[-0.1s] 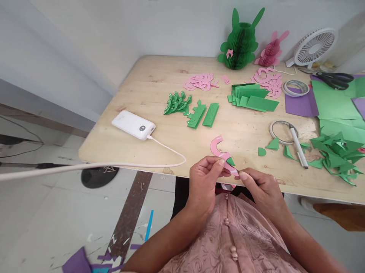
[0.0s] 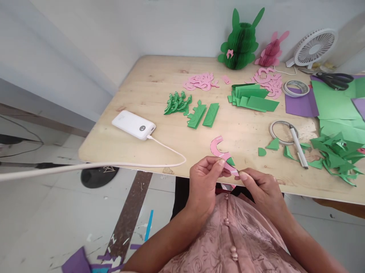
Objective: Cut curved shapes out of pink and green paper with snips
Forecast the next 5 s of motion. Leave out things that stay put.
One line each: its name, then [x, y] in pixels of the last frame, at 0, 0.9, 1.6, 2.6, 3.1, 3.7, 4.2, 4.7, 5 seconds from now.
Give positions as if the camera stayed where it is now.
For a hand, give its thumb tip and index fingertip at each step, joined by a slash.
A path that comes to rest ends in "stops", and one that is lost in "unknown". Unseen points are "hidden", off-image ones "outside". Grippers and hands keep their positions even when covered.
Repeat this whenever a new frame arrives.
pink curved template with green paper: [224, 156] [223, 156] [223, 156] [229, 166] [230, 170] [230, 168] stops
left hand: [225, 161]/[225, 165] [225, 160]/[225, 165] [226, 159]/[226, 165] [233, 170]/[230, 173] [233, 171]/[231, 176] [231, 172]/[229, 173] stops
right hand: [239, 174]/[235, 184] [239, 173]/[235, 185] [241, 174]/[238, 188] [248, 176]/[252, 191] [248, 178]/[250, 193] stops

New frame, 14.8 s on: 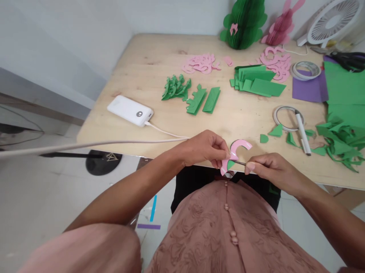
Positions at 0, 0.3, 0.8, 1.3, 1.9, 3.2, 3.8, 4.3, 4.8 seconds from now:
pink curved template with green paper: [232, 156] [232, 156] [230, 153] [228, 141] [226, 142] [226, 143] [224, 140] stops
blue-handled snips: [242, 163] [242, 162] [244, 162] [248, 153] [243, 150] [241, 144] [242, 158] [240, 165] [239, 164]
left hand: [230, 160]/[231, 163] [230, 160]/[231, 163] [230, 158]/[230, 160] [230, 145]/[227, 149] [229, 146]/[228, 151] [228, 147]/[224, 153] [225, 144]/[223, 150] [226, 145]/[225, 152] [227, 145]/[226, 153]
right hand: [246, 164]/[248, 180] [246, 164]/[249, 178] [246, 164]/[250, 176] [252, 156]/[245, 166] [231, 154]/[232, 156] [230, 150]/[235, 157] [247, 156]/[236, 168] [242, 162]/[233, 175] [240, 163]/[233, 173]

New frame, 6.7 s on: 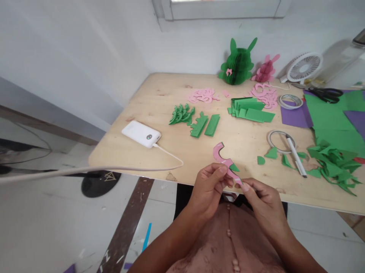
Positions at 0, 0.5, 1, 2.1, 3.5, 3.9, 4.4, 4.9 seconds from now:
pink curved template with green paper: [225, 162] [226, 163] [226, 162] [234, 165] [232, 166] [236, 166] [236, 176] [231, 178]
blue-handled snips: [241, 182] [242, 182] [242, 177] [249, 162] [251, 165] [254, 164] [252, 173] [253, 167]
left hand: [229, 167]/[228, 175] [230, 168]/[229, 175] [229, 166]/[229, 173] [241, 175]/[238, 178] [236, 171]/[234, 175] [238, 170]/[236, 171] [239, 164]/[239, 165] [234, 169]/[234, 170]
right hand: [240, 183]/[231, 186] [240, 184]/[232, 186] [243, 182]/[236, 187] [237, 165]/[239, 170] [239, 166]/[236, 171] [241, 164]/[241, 173] [241, 174]/[238, 177] [241, 171]/[237, 168]

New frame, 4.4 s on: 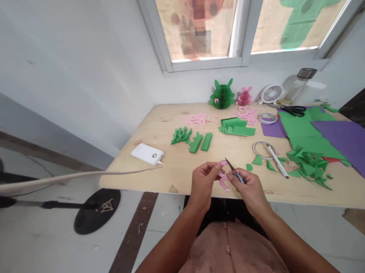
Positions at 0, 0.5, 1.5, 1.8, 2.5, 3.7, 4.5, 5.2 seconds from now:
blue-handled snips: [236, 172] [235, 167] [231, 165] stops
left hand: [223, 165]/[224, 167] [219, 168]/[221, 170] [220, 167]/[220, 170] [219, 166]/[219, 169] [219, 167]/[220, 169] [218, 168]/[218, 173] stops
right hand: [227, 174]/[226, 178] [226, 170]/[225, 171] [221, 168]/[221, 174] [221, 168]/[221, 173] [221, 169]/[221, 173] [223, 168]/[223, 173] stops

